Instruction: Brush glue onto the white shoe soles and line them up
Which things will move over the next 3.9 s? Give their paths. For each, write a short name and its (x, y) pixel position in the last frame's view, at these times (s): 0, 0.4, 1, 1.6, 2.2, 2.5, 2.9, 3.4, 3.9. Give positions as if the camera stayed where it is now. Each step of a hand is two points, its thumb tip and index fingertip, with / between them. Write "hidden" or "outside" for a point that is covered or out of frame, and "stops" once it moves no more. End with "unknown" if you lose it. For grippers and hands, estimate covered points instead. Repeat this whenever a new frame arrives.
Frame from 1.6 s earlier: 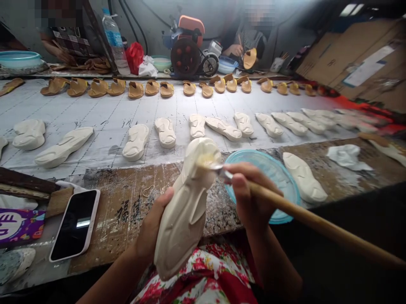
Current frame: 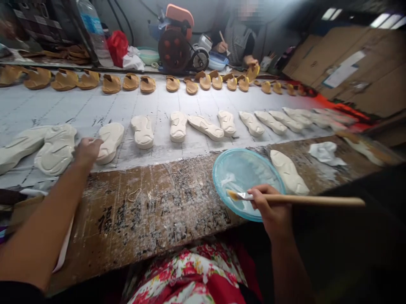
wooden-handled glue brush: (295, 199) (275, 187) (307, 229) (292, 241) (267, 262) (315, 180) (318, 218) (339, 231) (298, 251)
white shoe sole: (109, 141) (126, 154) (195, 210) (210, 214) (211, 189) (196, 187) (220, 183) (243, 185) (255, 175)
right hand: (251, 190)/(248, 197) (246, 189)/(248, 198) (251, 198)/(248, 186) (254, 215)/(246, 212) (234, 247)/(222, 238) (274, 179)/(273, 187) (267, 208)/(259, 204) (266, 221)/(259, 218) (268, 246)/(260, 242)

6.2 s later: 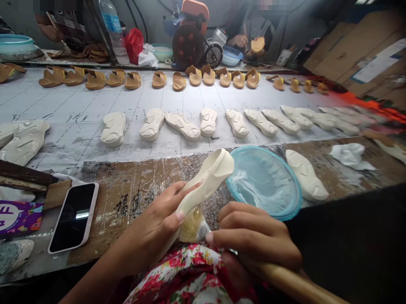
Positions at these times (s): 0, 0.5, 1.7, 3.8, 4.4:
wooden-handled glue brush: (263, 270) (203, 266) (327, 211) (334, 179) (379, 203)
white shoe sole: (193, 196) (172, 180) (216, 201) (108, 137) (108, 137)
white shoe sole: (183, 126) (183, 126) (183, 126) (191, 149) hidden
left hand: (187, 207)/(207, 185) (149, 166)/(170, 163) (201, 178)/(220, 186) (200, 161)/(197, 150) unknown
right hand: (224, 252)/(209, 245) (189, 266)/(184, 252) (249, 175)/(243, 170) (300, 178)/(294, 188) (306, 181)/(312, 170)

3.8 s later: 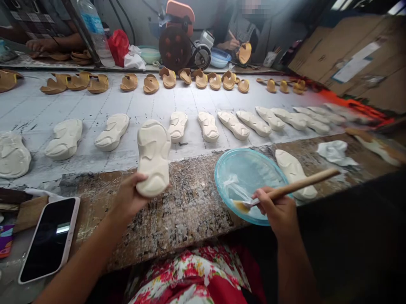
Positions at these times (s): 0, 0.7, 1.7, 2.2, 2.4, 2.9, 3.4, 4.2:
wooden-handled glue brush: (287, 189) (300, 236) (292, 270) (350, 226) (345, 234) (324, 254) (300, 264) (311, 178)
white shoe sole: (154, 158) hidden (203, 200) (220, 212) (211, 204) (232, 197) (238, 183) (199, 202)
right hand: (256, 189)/(252, 200) (241, 200)/(236, 191) (239, 262)/(222, 254) (288, 193)/(291, 183) (281, 208)/(277, 205) (265, 236)/(255, 237) (260, 251)/(254, 249) (282, 182)/(285, 189)

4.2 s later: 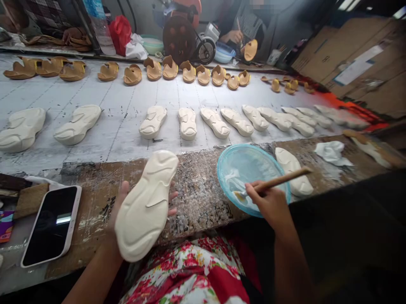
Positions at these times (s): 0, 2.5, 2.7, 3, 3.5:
wooden-handled glue brush: (273, 183) (303, 249) (336, 233) (354, 198) (326, 244)
white shoe sole: (147, 205) (190, 193) (203, 195) (228, 198) (190, 185)
left hand: (135, 182)/(161, 175) (199, 164)/(213, 160) unknown
right hand: (246, 185)/(248, 193) (265, 240)/(249, 241) (288, 236)/(269, 237) (291, 164)/(288, 155) (258, 236)/(249, 230)

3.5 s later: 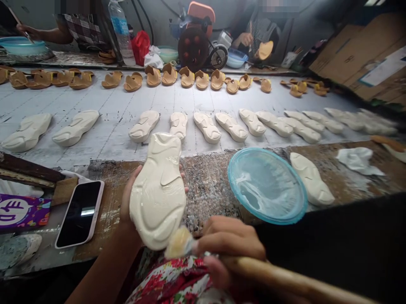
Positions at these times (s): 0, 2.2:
wooden-handled glue brush: (270, 274) (322, 189)
white shoe sole: (159, 191) (115, 138)
right hand: (200, 254)/(192, 246) (285, 186)/(283, 196)

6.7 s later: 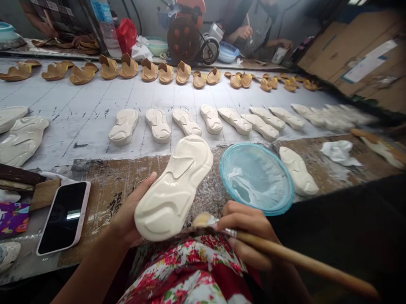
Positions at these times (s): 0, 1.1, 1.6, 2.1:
wooden-handled glue brush: (285, 253) (315, 226) (298, 238) (283, 248)
white shoe sole: (174, 187) (198, 205) (207, 202) (216, 199)
left hand: (159, 177)/(184, 179) (200, 188)/(209, 192) unknown
right hand: (233, 236)/(220, 235) (263, 199)/(258, 187) unknown

